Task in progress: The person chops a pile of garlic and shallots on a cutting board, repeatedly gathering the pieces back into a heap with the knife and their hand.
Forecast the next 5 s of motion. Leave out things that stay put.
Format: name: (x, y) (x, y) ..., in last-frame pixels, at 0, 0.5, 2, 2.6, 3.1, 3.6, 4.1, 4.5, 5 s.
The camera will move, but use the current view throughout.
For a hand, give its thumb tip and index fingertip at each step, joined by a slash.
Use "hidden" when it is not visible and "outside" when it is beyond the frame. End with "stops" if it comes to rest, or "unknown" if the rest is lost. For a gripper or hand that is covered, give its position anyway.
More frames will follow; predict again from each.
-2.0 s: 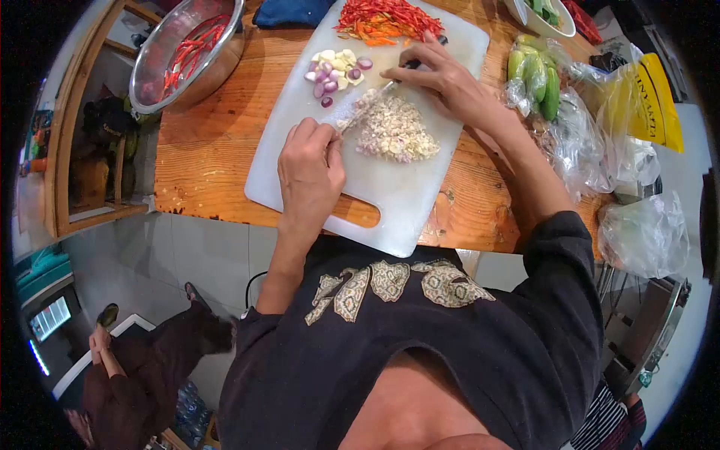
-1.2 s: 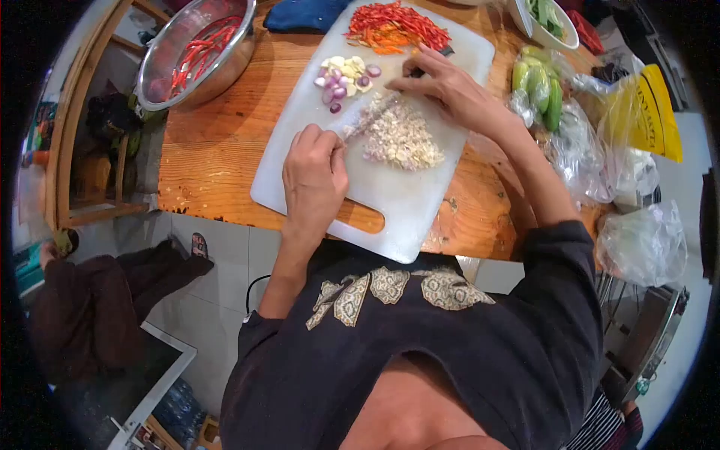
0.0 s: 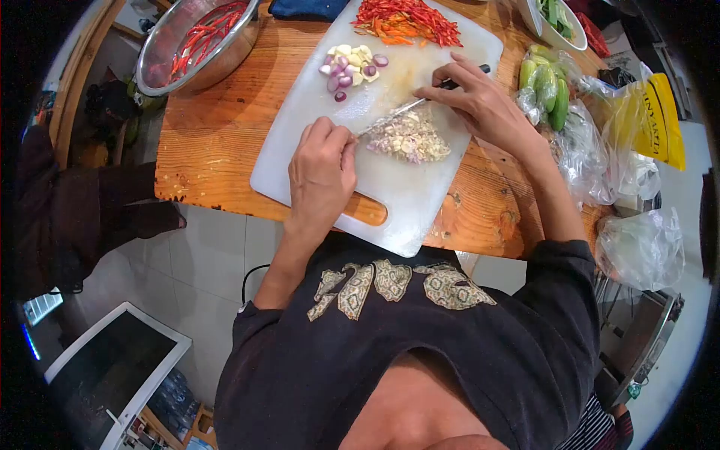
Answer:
black-handled kitchen knife: (416, 102) (404, 70) (425, 99) (448, 157) (441, 129) (424, 124) (417, 121) (419, 125) (416, 136)
left hand: (350, 146)/(348, 142) (338, 115)/(335, 111) (327, 123)/(328, 105) (337, 125)/(338, 108) (375, 154)/(379, 137) (355, 146)/(358, 136) (349, 141)/(352, 134) (349, 143)/(354, 136) (344, 146)/(348, 141)
right hand: (454, 107)/(419, 90) (432, 72)/(411, 57) (468, 98)/(445, 80) (486, 167)/(470, 143) (486, 141)/(466, 111) (471, 134)/(442, 108) (458, 130)/(434, 105) (462, 139)/(439, 112) (458, 153)/(434, 123)

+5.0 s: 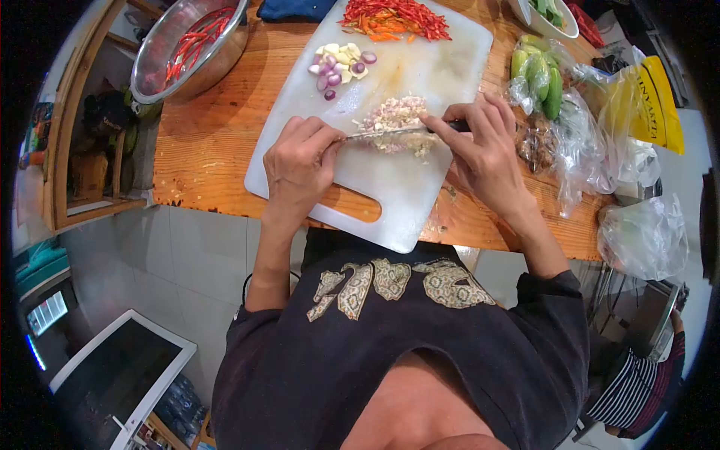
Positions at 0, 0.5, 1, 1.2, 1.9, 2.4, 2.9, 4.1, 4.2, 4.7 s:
black-handled kitchen knife: (406, 130) (405, 130) (406, 119) (402, 110) (416, 122) (416, 105) (410, 93) (415, 122) (419, 122) (419, 139)
left hand: (335, 144)/(338, 138) (336, 145)/(337, 140) (337, 142)/(338, 136) (337, 136)/(337, 130) (346, 138)/(348, 133) (348, 132)/(350, 126) (341, 119)/(341, 113) (348, 134)/(347, 128) (345, 133)/(348, 131) (349, 153)/(350, 151)
right hand: (450, 146)/(423, 116) (451, 139)/(425, 114) (450, 124)/(422, 98) (439, 117)/(412, 93) (459, 131)/(432, 108) (456, 112)/(431, 92) (447, 100)/(418, 79) (451, 141)/(434, 120) (456, 139)/(439, 115) (453, 159)/(434, 134)

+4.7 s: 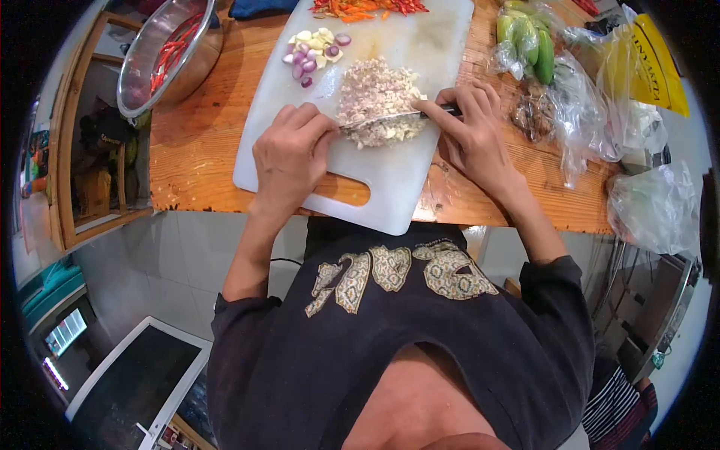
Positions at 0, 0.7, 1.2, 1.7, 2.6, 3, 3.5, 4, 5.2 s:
black-handled kitchen knife: (401, 115) (403, 129) (402, 105) (397, 91) (399, 90) (398, 91) (399, 86) (379, 73) (383, 59)
left hand: (330, 137)/(329, 136) (326, 145)/(332, 138) (324, 123)/(321, 120) (325, 106)/(324, 99) (330, 109)/(328, 102) (324, 103)/(323, 96) (325, 100)/(328, 93) (308, 98)/(314, 91) (319, 91)/(320, 85)
right hand: (442, 133)/(416, 108) (442, 144)/(418, 117) (445, 117)/(420, 92) (442, 106)/(415, 82) (442, 108)/(416, 82) (444, 109)/(416, 84) (441, 102)/(415, 76) (419, 79)/(396, 62) (430, 63)/(397, 45)

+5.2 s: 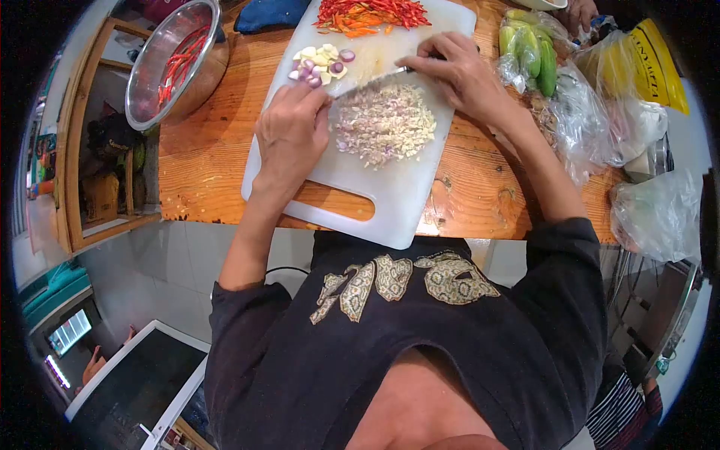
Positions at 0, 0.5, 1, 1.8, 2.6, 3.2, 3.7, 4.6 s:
black-handled kitchen knife: (386, 75) (400, 168) (395, 156) (419, 173) (425, 115) (436, 93) (418, 108) (410, 120)
left hand: (324, 108)/(325, 102) (324, 172)/(330, 164) (298, 122)/(300, 107) (315, 139)/(332, 100) (336, 152)/(337, 131) (334, 145)/(335, 125) (360, 150)/(366, 110) (430, 193)/(425, 123)
right hand: (433, 78)/(400, 61) (444, 186)/(419, 158) (435, 188)/(419, 152) (461, 189)/(443, 164) (468, 102)/(438, 91) (472, 128)/(463, 99) (449, 137)/(448, 107) (440, 146)/(444, 103)

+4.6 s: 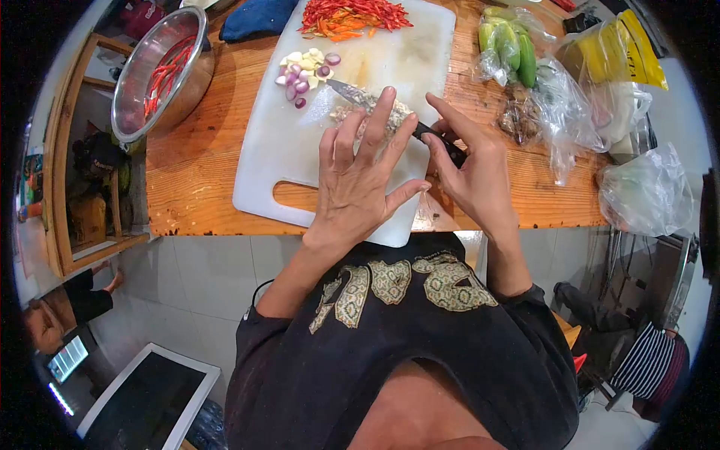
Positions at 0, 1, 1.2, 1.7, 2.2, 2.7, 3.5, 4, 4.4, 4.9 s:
black-handled kitchen knife: (398, 117) (406, 113) (404, 113) (407, 113) (404, 111) (408, 120) (462, 141) (438, 117) (425, 118) (408, 115)
left hand: (421, 188)/(413, 119) (383, 156)/(384, 123) (369, 133)/(381, 116) (376, 126)/(379, 112) (379, 156)/(417, 111) (363, 157)/(405, 111) (395, 161)/(378, 100) (365, 124)/(372, 110) (371, 139)/(408, 104) (380, 162)/(419, 119)
right hand: (430, 141)/(431, 98) (437, 132)/(436, 98) (436, 135)/(436, 99) (439, 134)/(437, 99) (435, 130)/(435, 92) (435, 139)/(435, 94) (498, 169)/(496, 135) (475, 146)/(473, 124) (460, 136)/(462, 125) (449, 135)/(443, 121)

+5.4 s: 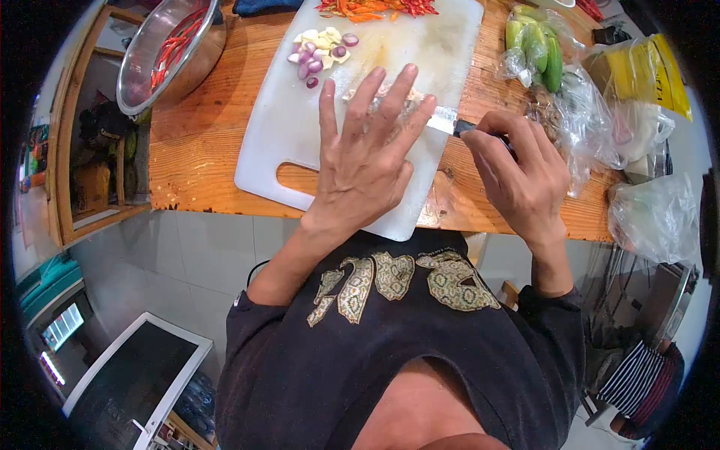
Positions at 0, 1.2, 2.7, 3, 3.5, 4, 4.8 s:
black-handled kitchen knife: (441, 119) (468, 142) (473, 151) (464, 150) (457, 140) (414, 63) (448, 125)
left hand: (388, 155)/(434, 105) (410, 159)/(402, 98) (373, 111)/(352, 58) (335, 102)/(325, 74) (349, 115)/(353, 97) (321, 112)/(318, 88) (363, 142)/(360, 124)
right hand: (481, 149)/(473, 134) (504, 163)/(503, 144) (502, 177)/(502, 156) (497, 170)/(493, 150) (493, 156)/(487, 140) (452, 61)/(432, 48) (487, 127)/(468, 111)

